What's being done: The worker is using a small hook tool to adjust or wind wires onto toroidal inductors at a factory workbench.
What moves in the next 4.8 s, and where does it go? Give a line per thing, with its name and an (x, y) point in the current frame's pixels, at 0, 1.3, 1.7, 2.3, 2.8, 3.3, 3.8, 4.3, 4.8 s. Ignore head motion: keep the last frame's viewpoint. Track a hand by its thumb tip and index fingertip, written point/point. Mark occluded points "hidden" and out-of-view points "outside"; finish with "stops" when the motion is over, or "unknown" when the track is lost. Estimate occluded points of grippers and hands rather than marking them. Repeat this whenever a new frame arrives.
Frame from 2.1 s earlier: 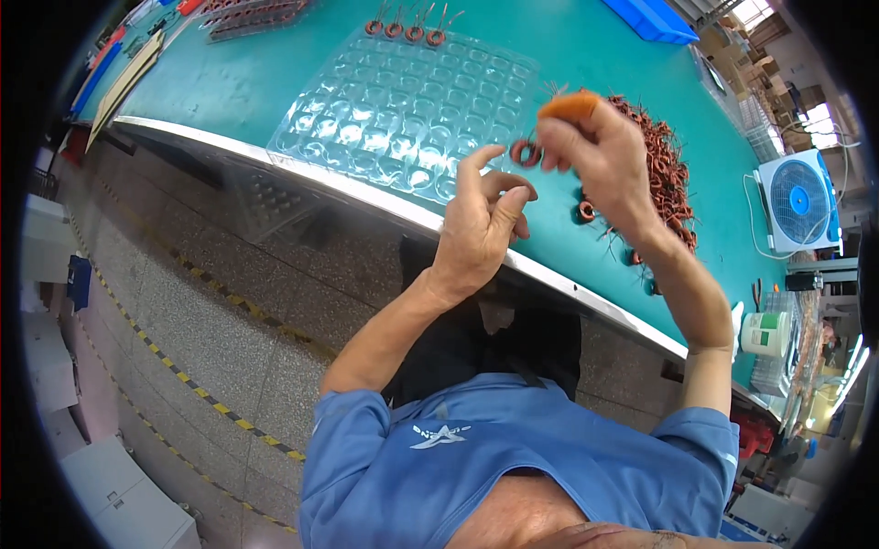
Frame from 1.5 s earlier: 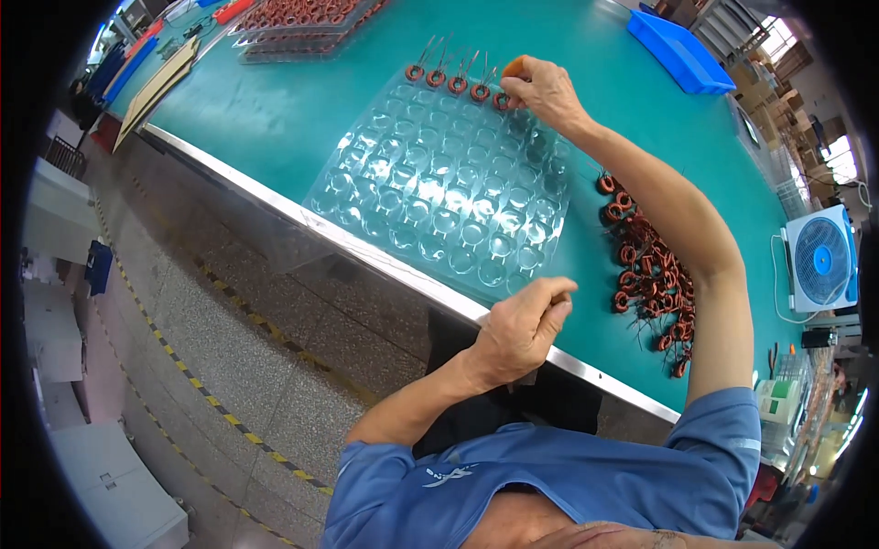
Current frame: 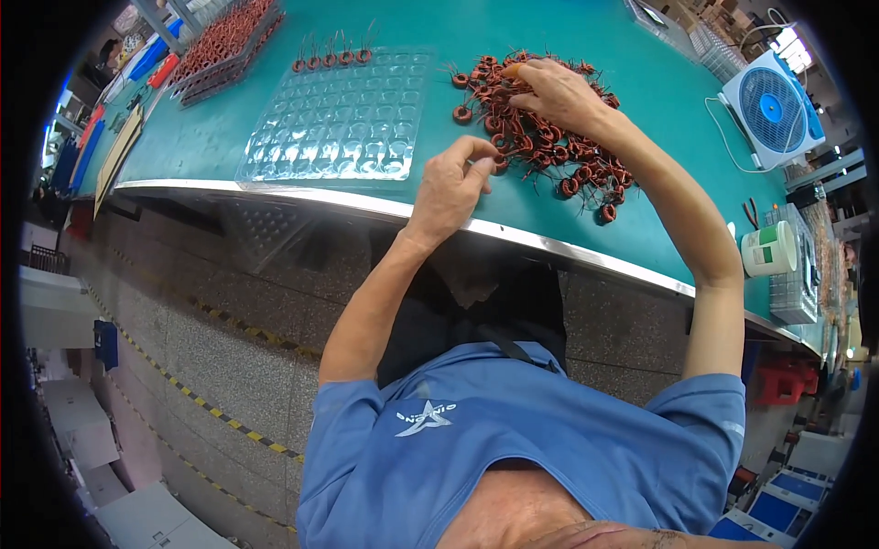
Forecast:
copper-wound toroidal inductor: hidden (517, 151) (512, 159) (505, 171) (508, 188) (519, 198) (499, 181) (508, 200) (510, 203)
left hand: (488, 159)/(493, 153) (532, 158)/(529, 142) (504, 172)/(508, 154) (519, 171)/(523, 168) (516, 194)/(525, 181) (532, 212)/(539, 192) (505, 190)/(518, 173) (517, 206)/(523, 192) (525, 214)/(530, 194)
right hand: (512, 84)/(514, 64) (543, 134)/(529, 132) (537, 176)/(541, 171) (557, 158)/(541, 163) (557, 157)/(536, 168) (587, 161)/(563, 167) (564, 191)/(555, 186) (580, 167)/(550, 170) (550, 201)/(535, 196)

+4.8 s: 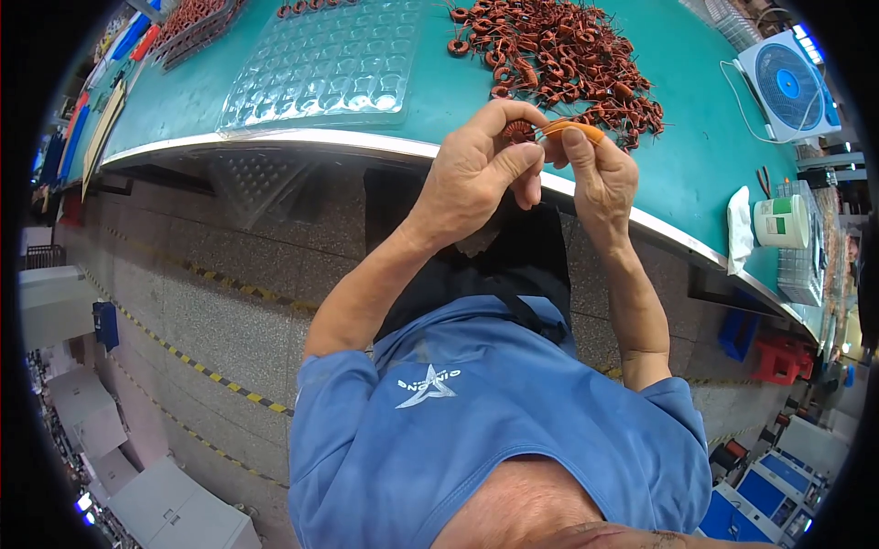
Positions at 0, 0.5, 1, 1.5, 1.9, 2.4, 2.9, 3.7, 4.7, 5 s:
copper-wound toroidal inductor: (518, 133) (514, 137) (508, 147) (508, 168) (502, 163) (515, 169) (529, 175) (474, 27) outside outside
left hand: (535, 144)/(541, 123) (529, 148)/(537, 129) (518, 147)/(539, 151) (532, 175)/(544, 170) (520, 158)/(533, 152) (523, 188)/(528, 155) (548, 198)/(535, 166) (440, 93)/(420, 63) (437, 97)/(433, 85) (410, 66)/(424, 56)
right hand: (563, 134)/(545, 129) (596, 126)/(572, 137) (589, 133)/(588, 110) (583, 144)/(578, 132) (598, 131)/(607, 114) (554, 149)/(542, 164) (565, 164)/(565, 171) (497, 15)/(491, 10) (460, 15)/(461, 4) (451, 5)/(452, 3)

